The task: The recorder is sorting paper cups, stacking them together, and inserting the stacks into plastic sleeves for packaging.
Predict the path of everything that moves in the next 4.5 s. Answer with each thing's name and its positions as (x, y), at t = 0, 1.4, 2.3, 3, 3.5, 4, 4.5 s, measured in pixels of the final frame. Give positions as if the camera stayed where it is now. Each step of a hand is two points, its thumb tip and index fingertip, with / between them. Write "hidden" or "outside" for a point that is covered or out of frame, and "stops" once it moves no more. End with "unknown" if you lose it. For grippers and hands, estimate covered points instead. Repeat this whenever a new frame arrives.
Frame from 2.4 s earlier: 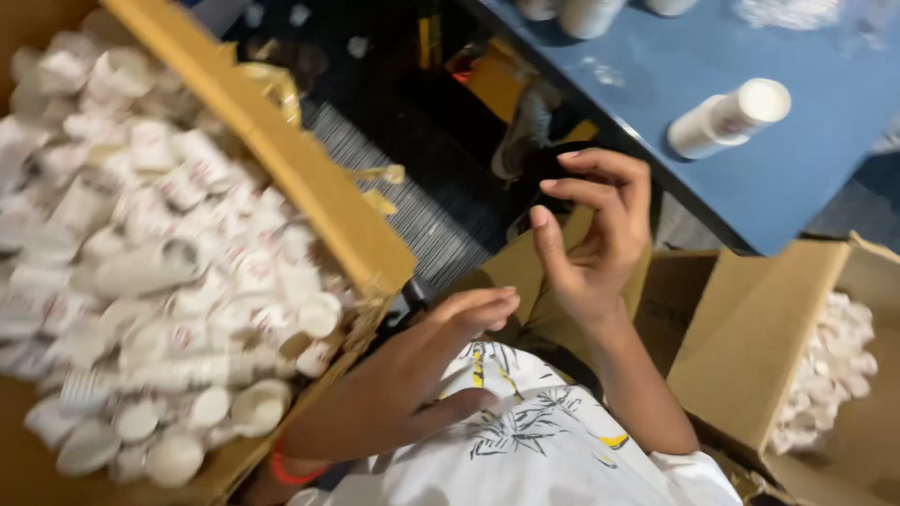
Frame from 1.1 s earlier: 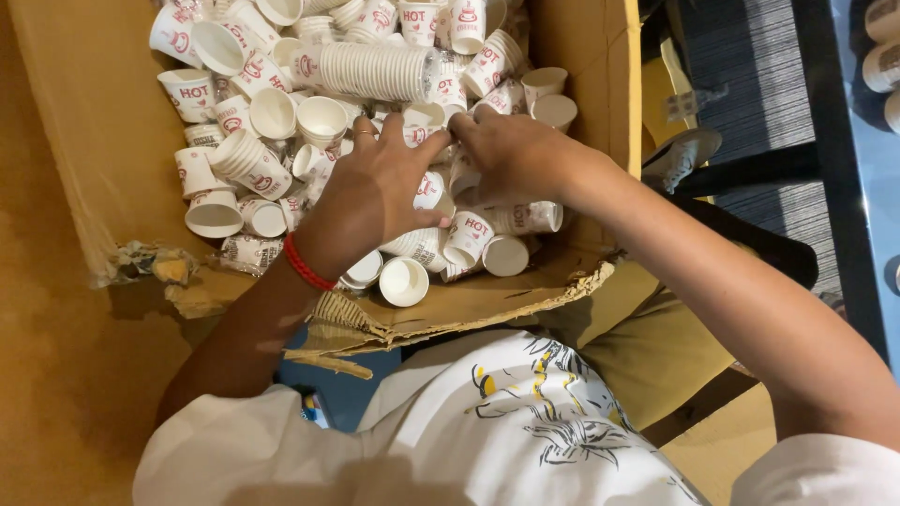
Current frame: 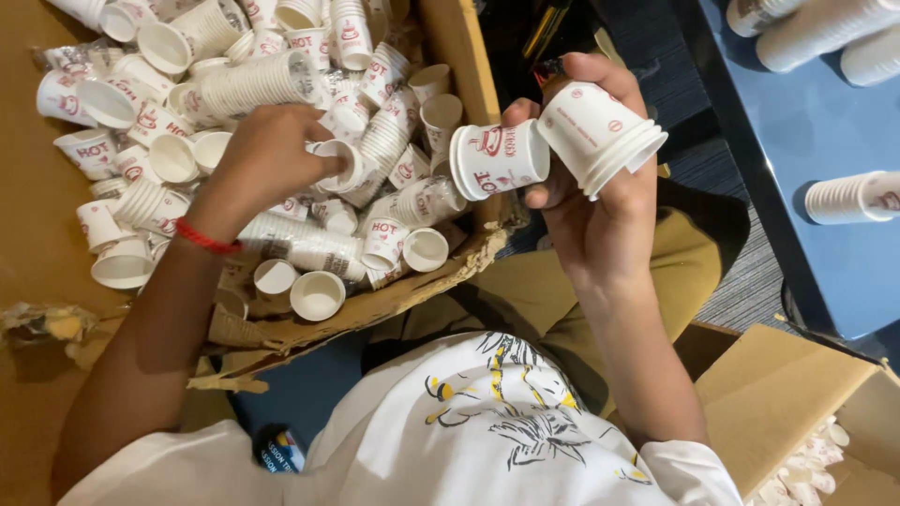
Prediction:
handful of paper cups: (570, 145) outside outside outside hidden hidden hidden
bunch of nested paper cups: (335, 164) (747, 198) (725, 217) (736, 225) (790, 208) (777, 200) (744, 221)
left hand: (342, 167)/(321, 145) (750, 194)/(769, 191) (734, 217)/(748, 211) (744, 221)/(752, 244) (810, 191)/(822, 216) (804, 196)/(812, 216) (753, 218)/(766, 228)
right hand: (579, 136)/(578, 80) outside outside (793, 240)/(842, 222) (879, 241)/outside outside (842, 245)/(879, 238)

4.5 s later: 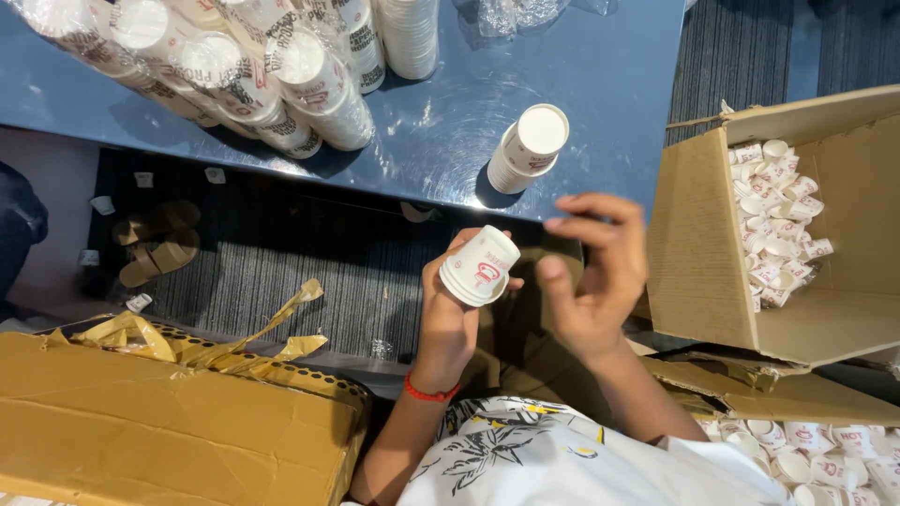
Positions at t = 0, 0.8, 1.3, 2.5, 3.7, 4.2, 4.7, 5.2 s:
tall stack of paper cups: (526, 149) (526, 149) (526, 149) (548, 150) stops
clear plastic sleeve: hidden hidden hidden outside (583, 312) (585, 346) (550, 378) (647, 345)
bunch of nested paper cups: (480, 266) (463, 248) (470, 255) (555, 136) hidden hidden hidden hidden
left hand: (479, 261)/(503, 242) (440, 240)/(461, 210) (444, 246)/(459, 209) (582, 174)/(532, 123) (561, 327)/(591, 267) (545, 281)/(549, 244) (569, 322)/(582, 296) (561, 418)/(549, 406)
right hand: (538, 256)/(555, 220) (516, 155)/(542, 111) (484, 295)/(490, 283) (557, 53)/(525, 12) (637, 278)/(636, 274) (625, 255)/(606, 259) (601, 279)/(600, 271) (637, 252)/(632, 248)

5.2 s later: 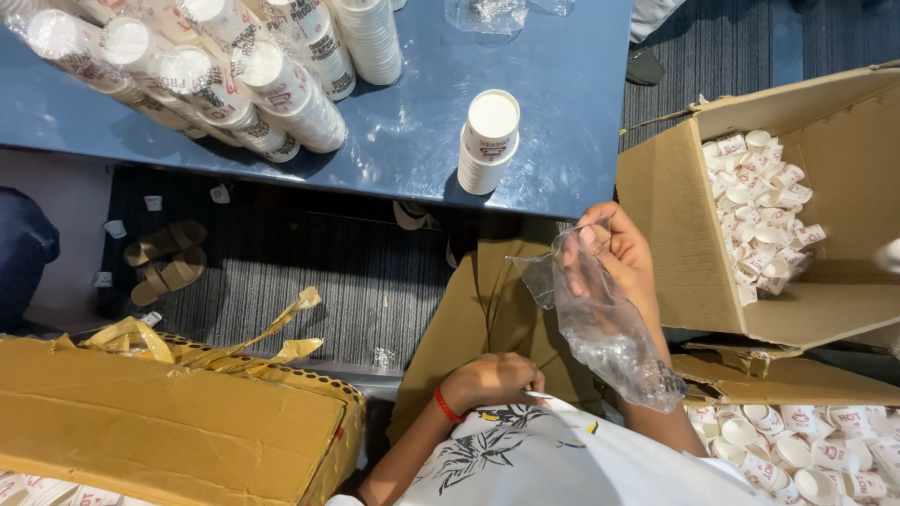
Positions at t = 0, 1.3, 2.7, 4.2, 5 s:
tall stack of paper cups: (487, 142) (487, 142) (487, 142) (532, 125) (496, 171)
clear plastic sleeve: (605, 320) (516, 350) (559, 91) (535, 135) (498, 187)
left hand: (545, 406)/(536, 396) (434, 259)/(492, 246) (444, 164)/(449, 102) (480, 211)/(487, 209) (493, 213)/(489, 200)
right hand: (586, 231)/(582, 229) (518, 227)/(513, 226) (516, 141)/(505, 115) (538, 181)/(560, 189) (520, 232)/(522, 218)

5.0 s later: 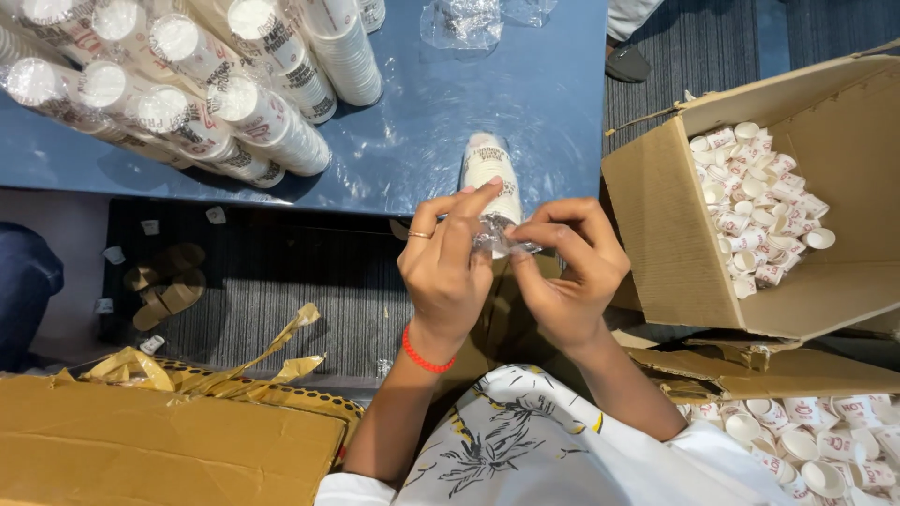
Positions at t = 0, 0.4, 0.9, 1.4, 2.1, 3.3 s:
tall stack of paper cups: (488, 187) (499, 211) (505, 218) (512, 207) (491, 221) (297, 107)
clear plastic sleeve: (491, 201) (511, 208) (510, 208) (515, 191) (492, 214) (296, 103)
left hand: (488, 225)/(483, 213) (505, 240)/(508, 214) (515, 240)/(471, 191) (539, 232)/(508, 188) (513, 247)/(491, 217) (381, 266)/(355, 253)
right hand: (517, 242)/(517, 230) (530, 218)/(534, 203) (557, 202)/(573, 195) (527, 228)/(531, 198) (494, 245)/(501, 232) (336, 139)/(322, 71)

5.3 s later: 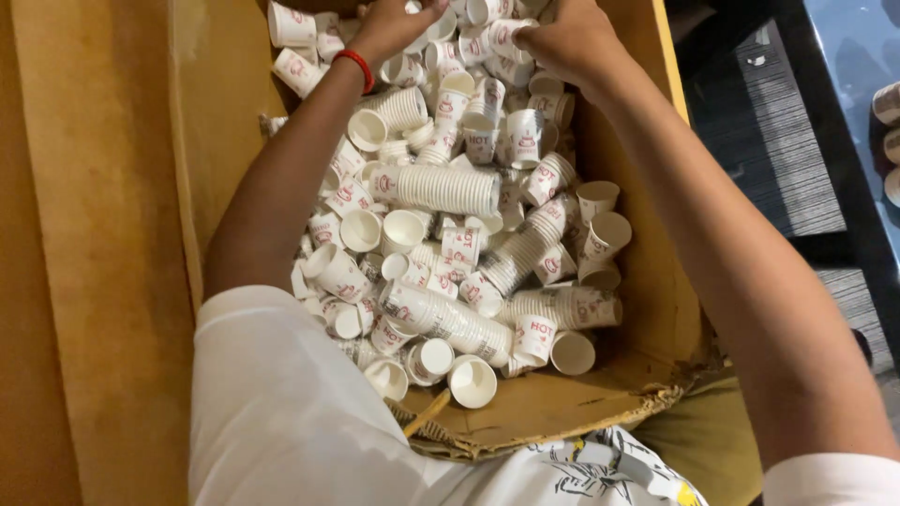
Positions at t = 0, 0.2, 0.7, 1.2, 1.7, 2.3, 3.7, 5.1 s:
short stack of paper cups: hidden hidden hidden hidden hidden hidden (552, 177) outside
few nested paper cups: hidden hidden hidden hidden hidden hidden (598, 204) outside
white printed paper cup: hidden hidden hidden hidden hidden hidden (562, 288) outside
left hand: (446, 8)/(435, 9) (459, 56)/(449, 59) outside (517, 43)/(504, 21) (515, 133)/(489, 93) (489, 239)/(468, 162) (556, 266)/(547, 211) outside
right hand: (518, 42)/(542, 1) (495, 38)/outside outside (514, 18)/(508, 37) (541, 106)/(544, 109) (508, 200)/(529, 161) (592, 262)/(581, 193) outside

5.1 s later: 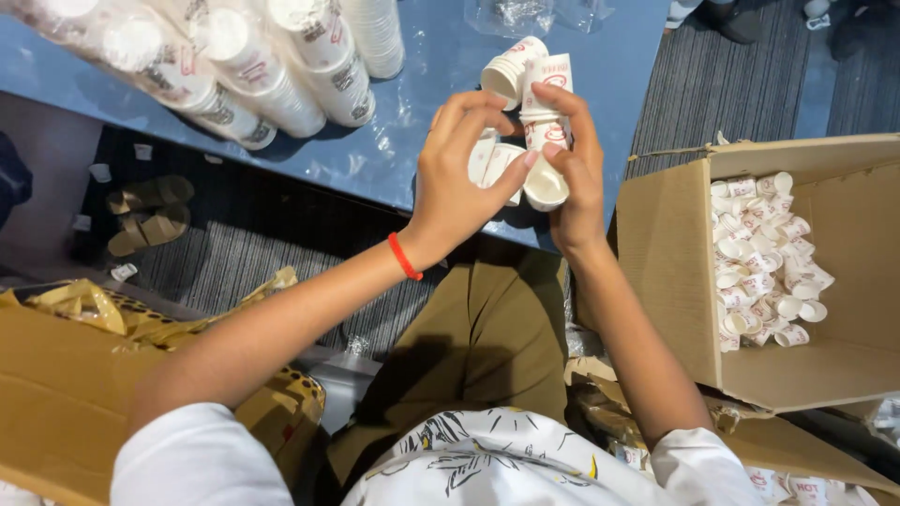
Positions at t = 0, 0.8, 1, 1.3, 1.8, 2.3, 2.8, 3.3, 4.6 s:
few nested paper cups: (547, 101) (587, 120) (587, 119) (582, 123) (584, 127) (579, 128) (591, 189) (586, 200) (502, 187)
white printed paper cup: (546, 183) (527, 193) (527, 193) (524, 192) (512, 204) (493, 200) (483, 203) stops
white paper cup: hidden (428, 159) (416, 179) (475, 226) (464, 227) (438, 226) (460, 271) (435, 257) (440, 206)
paper cup with coffee logo: (506, 170) (433, 173) stops
small nested paper cups: (482, 145) (415, 134) stops
left hand: (531, 159)/(507, 135) (451, 143)/(441, 117) (443, 164)/(424, 142) (510, 226)/(507, 198) (493, 203)/(485, 206) (466, 202)/(460, 205) (495, 250)/(476, 224) (474, 238)/(464, 191) (470, 194)/(428, 166)
right hand: (552, 152)/(540, 88) (568, 136)/(611, 90) (571, 135)/(600, 110) (557, 140)/(611, 103) (560, 137)/(611, 113) (553, 141)/(601, 119) (560, 210)/(624, 186) (575, 223)/(631, 203) (536, 99)/(542, 51)

